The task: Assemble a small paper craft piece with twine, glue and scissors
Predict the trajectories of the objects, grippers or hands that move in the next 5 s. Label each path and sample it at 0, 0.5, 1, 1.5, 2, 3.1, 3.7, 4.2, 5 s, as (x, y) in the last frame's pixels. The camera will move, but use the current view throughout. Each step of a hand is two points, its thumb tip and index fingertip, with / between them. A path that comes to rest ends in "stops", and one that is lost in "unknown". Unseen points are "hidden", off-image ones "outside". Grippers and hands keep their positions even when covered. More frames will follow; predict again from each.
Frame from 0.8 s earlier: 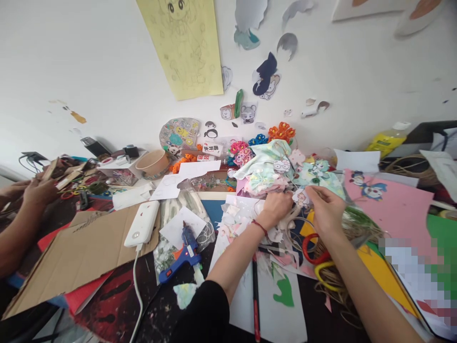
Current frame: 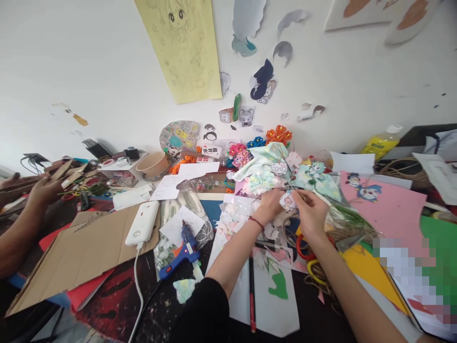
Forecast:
small cartoon character paper cutout: (288, 201) (276, 210) (271, 219) (269, 218) (270, 218) (265, 214) stops
left hand: (286, 201)/(281, 194) (248, 194)/(253, 191) (266, 214)/(266, 211) (264, 214)/(264, 215) (255, 210)/(258, 208) (260, 213)/(263, 212) (258, 217)/(264, 218) (258, 213)/(261, 216) (260, 216)/(264, 219)
right hand: (292, 192)/(293, 192) (281, 202)/(281, 201) (273, 209)/(272, 211) (270, 210)/(269, 212) (274, 206)/(273, 208) (268, 213)/(266, 211) (269, 216)/(264, 213) (272, 217)/(263, 212) (272, 213)/(266, 212)

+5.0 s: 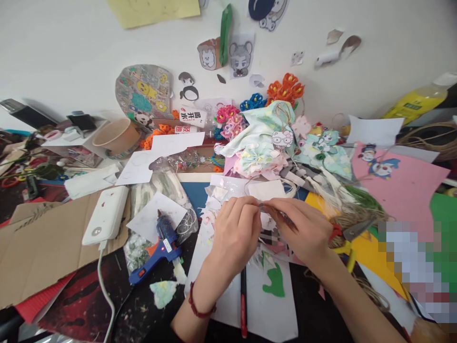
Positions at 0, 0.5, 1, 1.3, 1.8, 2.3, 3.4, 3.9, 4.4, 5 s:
small cartoon character paper cutout: (262, 207) (264, 207) (266, 207) (264, 209) (264, 212) (263, 212) (266, 216) (267, 217) (265, 212) (268, 215)
short piece of jute twine: hidden hidden hidden hidden (260, 201) (272, 199) (282, 208) (282, 211) (278, 214) (281, 220)
left hand: (256, 212)/(262, 217) (258, 214)/(264, 221) (259, 214)/(264, 223) (256, 212)/(261, 219) (249, 207)/(252, 209) (246, 201)/(254, 198) (256, 214)/(265, 214) (256, 214)/(266, 211) (255, 216)/(265, 215) (256, 220)/(269, 218)
right hand: (273, 207)/(264, 206) (277, 213)/(261, 213) (275, 218)/(263, 214) (275, 213)/(264, 210) (262, 205)/(266, 198) (265, 204)/(263, 186) (268, 210)/(266, 210) (267, 213)/(265, 210) (266, 214)/(265, 216) (270, 219)/(265, 217)

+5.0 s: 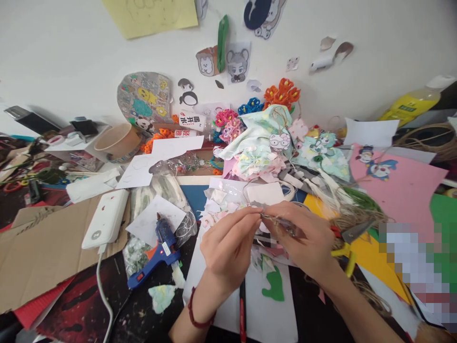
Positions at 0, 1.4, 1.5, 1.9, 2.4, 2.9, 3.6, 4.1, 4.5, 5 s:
short piece of jute twine: (277, 222) (284, 227) (283, 227) (277, 221) (271, 215) (278, 215) (282, 221) stops
right hand: (267, 221)/(262, 219) (275, 222)/(269, 221) (274, 223)/(269, 222) (266, 221)/(263, 219) (263, 213)/(262, 216) (269, 210)/(268, 214) (268, 215)/(266, 218) stops

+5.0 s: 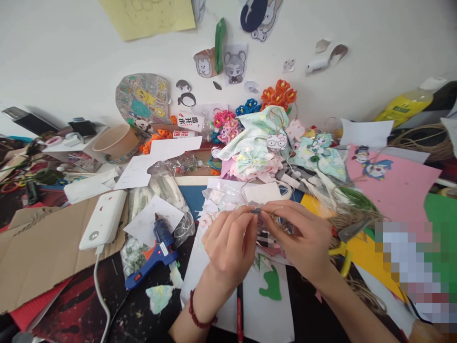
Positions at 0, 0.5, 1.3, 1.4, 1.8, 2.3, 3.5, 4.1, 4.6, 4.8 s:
left hand: (252, 219)/(257, 219) (252, 218)/(257, 218) (252, 225)/(259, 223) (253, 225)/(260, 223) (258, 222)/(260, 219) (254, 226)/(260, 219) (249, 227)/(257, 228) (252, 226)/(258, 225) stops

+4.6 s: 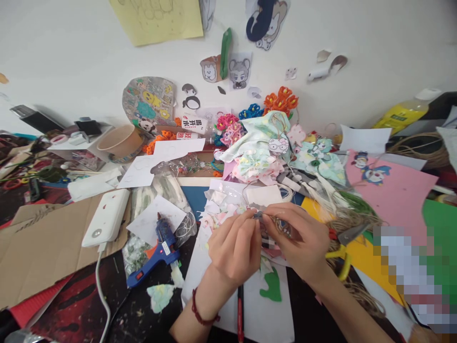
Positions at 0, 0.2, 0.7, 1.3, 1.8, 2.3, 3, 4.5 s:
small cartoon character paper cutout: (259, 217) (258, 217) (256, 218) (265, 219) (263, 217) (258, 216) (259, 217) (258, 233)
short piece of jute twine: (279, 225) (279, 226) (276, 227) (281, 213) (280, 216) (274, 217) (274, 219) (275, 243)
left hand: (254, 226)/(262, 225) (254, 225)/(261, 224) (252, 222)/(259, 225) (256, 221)/(261, 224) (258, 223)/(263, 223) (254, 225)/(260, 221) (255, 225)/(261, 224) (254, 238)/(260, 243)
right hand: (266, 218)/(264, 219) (266, 218)/(261, 217) (264, 220)/(258, 219) (270, 210)/(270, 215) (269, 211)/(268, 217) (264, 218)/(264, 218) (264, 218)/(265, 220) (268, 235)/(260, 235)

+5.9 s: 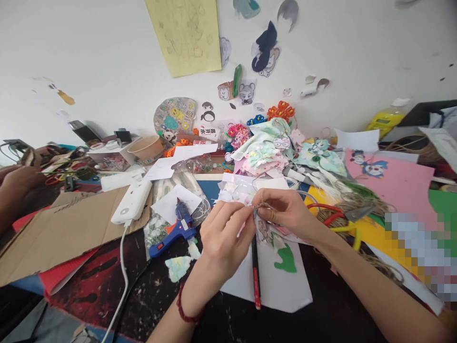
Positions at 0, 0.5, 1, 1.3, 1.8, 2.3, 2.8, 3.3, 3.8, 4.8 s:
small cartoon character paper cutout: (262, 223) (261, 224) (257, 222) (257, 227) (254, 222) (254, 222) (254, 221) (255, 216) (256, 216) (247, 220)
short piece of jute twine: (264, 207) (261, 210) (258, 202) (251, 207) (250, 209) (250, 207) (253, 206) (257, 199) (255, 199) (248, 207)
left hand: (249, 213)/(257, 214) (247, 215)/(256, 220) (244, 212)/(252, 216) (244, 214)/(250, 217) (245, 216)/(253, 220) (248, 217)/(255, 222) (248, 218)/(256, 224) (244, 212)/(242, 200) (247, 214)/(249, 219) (238, 209)/(241, 212)
right hand: (257, 212)/(254, 212) (257, 213)/(256, 214) (257, 213)/(252, 194) (248, 216)/(259, 209) (254, 214)/(252, 216) (255, 215)/(254, 220) (258, 211)/(260, 222) (262, 204)/(261, 213) (261, 205)/(259, 212) (252, 203)/(251, 213)

